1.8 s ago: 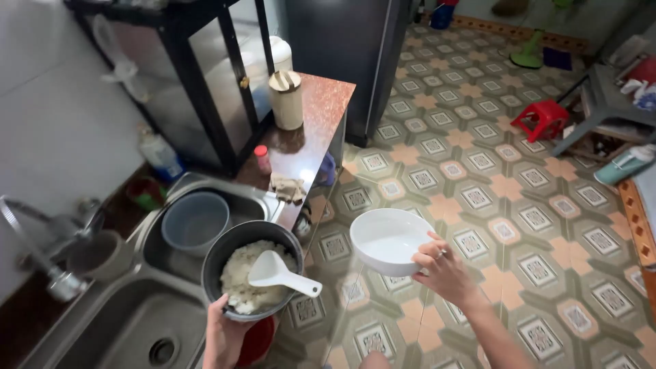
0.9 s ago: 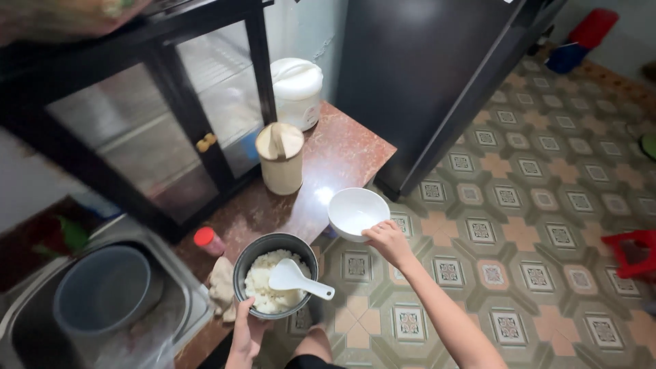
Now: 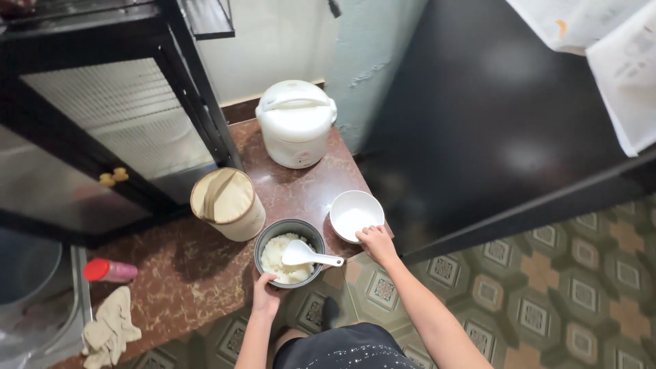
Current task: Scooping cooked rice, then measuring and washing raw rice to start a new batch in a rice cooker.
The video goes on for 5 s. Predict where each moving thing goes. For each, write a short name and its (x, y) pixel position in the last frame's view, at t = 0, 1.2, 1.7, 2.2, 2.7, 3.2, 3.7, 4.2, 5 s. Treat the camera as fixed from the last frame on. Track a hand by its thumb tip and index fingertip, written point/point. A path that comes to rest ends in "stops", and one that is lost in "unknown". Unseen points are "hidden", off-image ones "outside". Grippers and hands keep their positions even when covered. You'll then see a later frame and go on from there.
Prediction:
dark rice cooker inner pot: (289, 253) (304, 232) stops
white rice paddle: (309, 255) (315, 216) (307, 236) (330, 228) (369, 211) (327, 224) (314, 241) (306, 230) (367, 213)
left hand: (273, 275)/(263, 256) (291, 251)/(276, 233) (292, 253)/(279, 234) stops
right hand: (361, 242)/(359, 238) (327, 226)/(326, 227) (309, 242)/(310, 244) (343, 227)/(337, 225) (383, 221)/(377, 209) (352, 234)/(340, 222) (325, 241)/(321, 241) (313, 232)/(306, 231) (382, 239)/(371, 219)

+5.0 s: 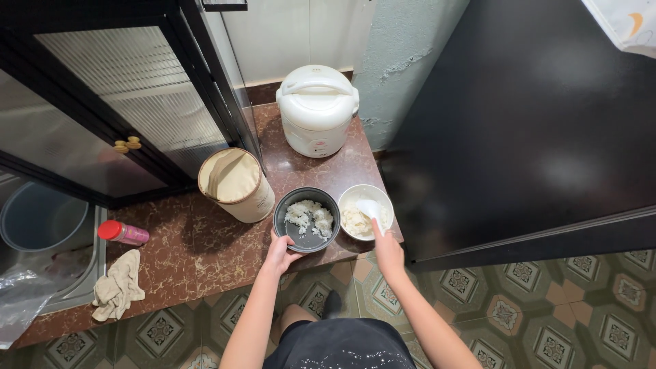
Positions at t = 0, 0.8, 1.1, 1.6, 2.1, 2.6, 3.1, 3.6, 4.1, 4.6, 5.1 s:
dark rice cooker inner pot: (306, 219) (296, 216) (296, 204) (306, 188) (306, 200) (302, 204) (302, 202) (316, 198) (311, 190) (313, 187) (325, 192)
white rice paddle: (371, 211) (298, 204) (304, 187) (299, 210) (324, 201) (374, 201) (363, 203) (316, 189) (306, 205) (317, 187) (314, 200)
left hand: (292, 243)/(281, 221) (271, 228)/(267, 198) (270, 218)/(263, 184) (287, 213)/(275, 181) (294, 225)/(272, 196) (288, 227)/(266, 200) (287, 226)/(267, 199) (292, 222)/(278, 188) (281, 209)/(272, 172) (284, 208)/(276, 169) (292, 204)/(297, 171)
right hand: (383, 241)/(374, 218) (325, 221)/(304, 205) (332, 221)/(309, 194) (316, 225)/(309, 206) (346, 212)/(336, 200) (386, 223)/(386, 206) (379, 237)/(369, 212) (337, 218)/(325, 195) (337, 226)/(312, 209) (337, 227)/(327, 199) (336, 207)/(323, 193)

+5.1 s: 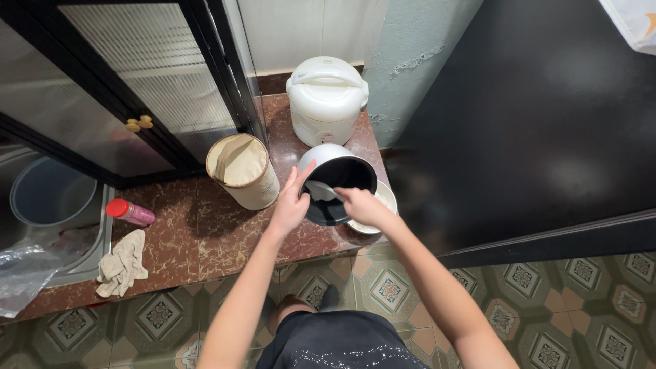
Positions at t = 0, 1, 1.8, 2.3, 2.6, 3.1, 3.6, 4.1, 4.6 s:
dark rice cooker inner pot: (337, 184) (353, 148) (340, 210) (520, 325) outside outside outside outside outside
white rice paddle: (325, 192) (377, 202) (380, 209) (380, 209) hidden hidden hidden hidden hidden
left hand: (303, 195)/(311, 161) (331, 171)/(335, 138) (311, 222)/(309, 194) (483, 304)/(504, 275) outside/(654, 359) outside outside outside outside
right hand: (347, 200)/(334, 186) (397, 231)/(382, 207) (382, 235)/(400, 215) outside/(556, 348) outside outside outside outside outside

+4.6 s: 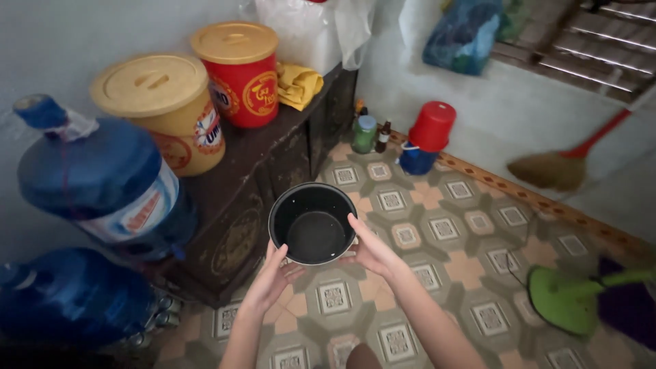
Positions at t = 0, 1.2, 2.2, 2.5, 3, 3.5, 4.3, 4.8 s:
dark rice cooker inner pot: (313, 223) (249, 112) (253, 132) (259, 136) (251, 112) (245, 95) (243, 90) (241, 90)
yellow bucket lid: (234, 41) (234, 41) outside (140, 63) (151, 67) stops
dark measuring cup: hidden hidden (238, 15) (238, 15) (238, 15) (239, 62) (244, 56) (236, 23)
left hand: (285, 247)/(282, 231) (241, 119)/(229, 125) (251, 136)/(242, 153) (261, 143)/(249, 159) (252, 119)/(239, 132) (242, 101)/(228, 110) (239, 95)/(223, 106) (234, 94)/(223, 105)
right hand: (352, 217)/(341, 216) (264, 37)/(257, 40) outside (144, 61)/(134, 56) (160, 53)/(148, 49) (253, 77)/(234, 74) (246, 61)/(231, 73) (241, 26)/(227, 39)

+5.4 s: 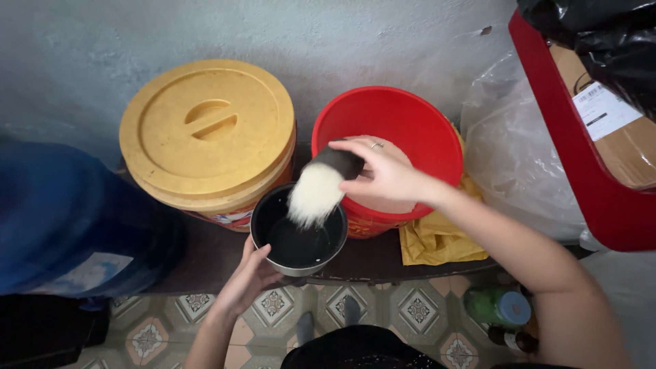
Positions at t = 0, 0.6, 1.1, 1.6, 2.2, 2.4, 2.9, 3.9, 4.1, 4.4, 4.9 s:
dark measuring cup: (334, 168) (297, 170) (360, 153) (359, 167) (341, 177) (347, 180) (355, 152) (321, 169) (345, 148) (383, 142) (371, 161)
left hand: (265, 245)/(262, 227) (268, 253)/(262, 228) (273, 256)/(265, 231) (273, 254)/(265, 231) (272, 256)/(266, 235) (270, 258)/(263, 236) (267, 253)/(263, 228) (271, 255)/(266, 229) (269, 259)/(261, 229) (268, 267)/(255, 230) (261, 266)/(251, 237)
right hand: (343, 192)/(329, 148) (317, 196)/(289, 206) (360, 173)/(360, 144) (363, 161)/(363, 161) (337, 193)/(344, 168) (341, 178)/(345, 172) (373, 154)/(357, 129) (342, 170)/(334, 148) (371, 138)/(353, 141) (384, 144)/(395, 124) (375, 185)/(365, 157)

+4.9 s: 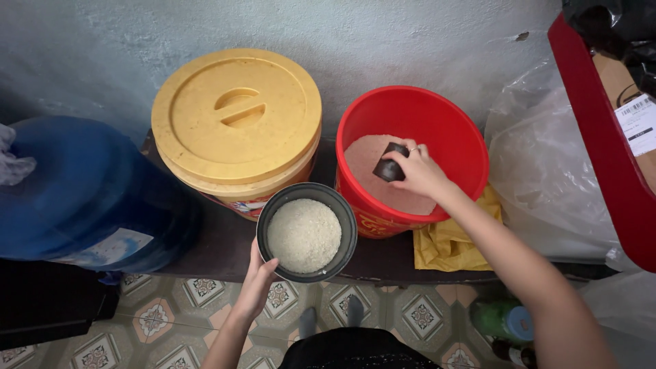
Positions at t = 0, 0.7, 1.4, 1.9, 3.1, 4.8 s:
dark rice cooker inner pot: (306, 233) (321, 227) (324, 226) (318, 230) (281, 265) outside
dark measuring cup: (391, 163) (381, 180) (381, 180) (381, 180) (381, 180) hidden
left hand: (275, 259)/(266, 229) (288, 249)/(278, 223) (291, 245)/(283, 221) (285, 250)/(278, 223) (239, 289)/(244, 265) outside
right hand: (392, 187)/(384, 158) (321, 263)/(297, 238) (310, 238)/(322, 249) (382, 127)/(388, 142) (242, 125)/(230, 107) unknown

